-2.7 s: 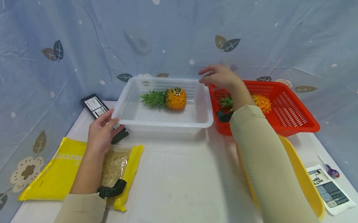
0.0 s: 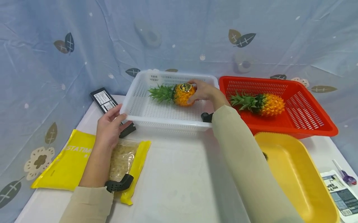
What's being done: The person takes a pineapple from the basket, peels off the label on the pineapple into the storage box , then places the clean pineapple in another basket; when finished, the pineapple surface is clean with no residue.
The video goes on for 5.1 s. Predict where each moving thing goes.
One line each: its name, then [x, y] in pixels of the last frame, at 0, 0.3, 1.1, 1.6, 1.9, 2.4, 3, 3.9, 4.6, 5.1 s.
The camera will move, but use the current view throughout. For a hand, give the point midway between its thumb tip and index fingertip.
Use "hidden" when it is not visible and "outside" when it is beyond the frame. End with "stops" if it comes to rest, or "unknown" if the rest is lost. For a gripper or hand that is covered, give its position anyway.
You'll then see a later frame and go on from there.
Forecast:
small pineapple with green crown: [179, 95] [178, 92] [179, 85] [186, 86] [192, 91] [199, 98] [205, 114] [206, 146] [201, 158] [200, 160]
round black and gold label sticker: [186, 88] [185, 86] [188, 76] [196, 77] [204, 81] [213, 88] [219, 104] [220, 137] [213, 150] [211, 151]
right hand: [188, 92] [188, 90] [190, 82] [198, 83] [206, 88] [215, 98] [223, 114] [222, 147] [215, 158] [214, 159]

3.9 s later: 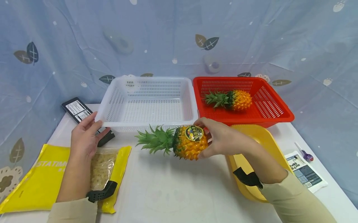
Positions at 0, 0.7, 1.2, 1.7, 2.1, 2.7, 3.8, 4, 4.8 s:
small pineapple with green crown: [181, 142] [178, 155] [178, 157] [178, 158] [178, 157] [178, 157] [180, 159] stops
round black and gold label sticker: [194, 133] [189, 147] [188, 148] stops
left hand: [100, 114] [100, 115] [100, 114] [96, 116] [85, 111] [160, 140] [180, 156] stops
right hand: [196, 142] [192, 154] [191, 155] [191, 155] [192, 157] [191, 156] [189, 145] stops

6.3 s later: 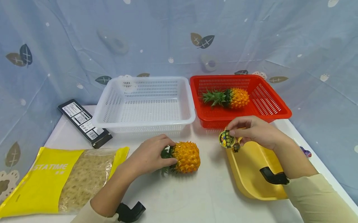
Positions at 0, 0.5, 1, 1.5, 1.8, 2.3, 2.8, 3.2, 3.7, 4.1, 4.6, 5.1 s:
round black and gold label sticker: [227, 139] [243, 141] [250, 142] [251, 146] [251, 147] [249, 147] [248, 149] stops
right hand: [230, 134] [244, 135] [253, 136] [253, 141] [252, 143] [250, 141] [250, 144] [239, 139] [219, 136] [200, 143] [186, 153] [184, 155]

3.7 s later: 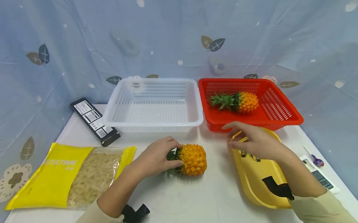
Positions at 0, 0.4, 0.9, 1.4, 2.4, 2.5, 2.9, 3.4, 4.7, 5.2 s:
small pineapple with green crown: [185, 160] [185, 160] [184, 160] [184, 159] [188, 161] [190, 160] [196, 157] [205, 145] [236, 108] [247, 99]
left hand: [183, 157] [184, 157] [183, 157] [184, 156] [154, 137] [146, 132] [123, 122] [102, 116] [106, 115] [107, 115]
right hand: [227, 139] [207, 146] [193, 155] [191, 157] [197, 159] [200, 158] [206, 154] [219, 142] [249, 104] [260, 94]

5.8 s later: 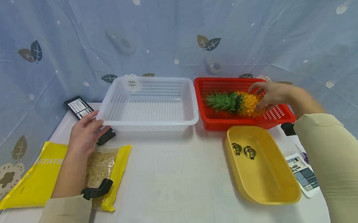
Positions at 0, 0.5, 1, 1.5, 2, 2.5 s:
right hand: [254, 102] [250, 107] [249, 108] stops

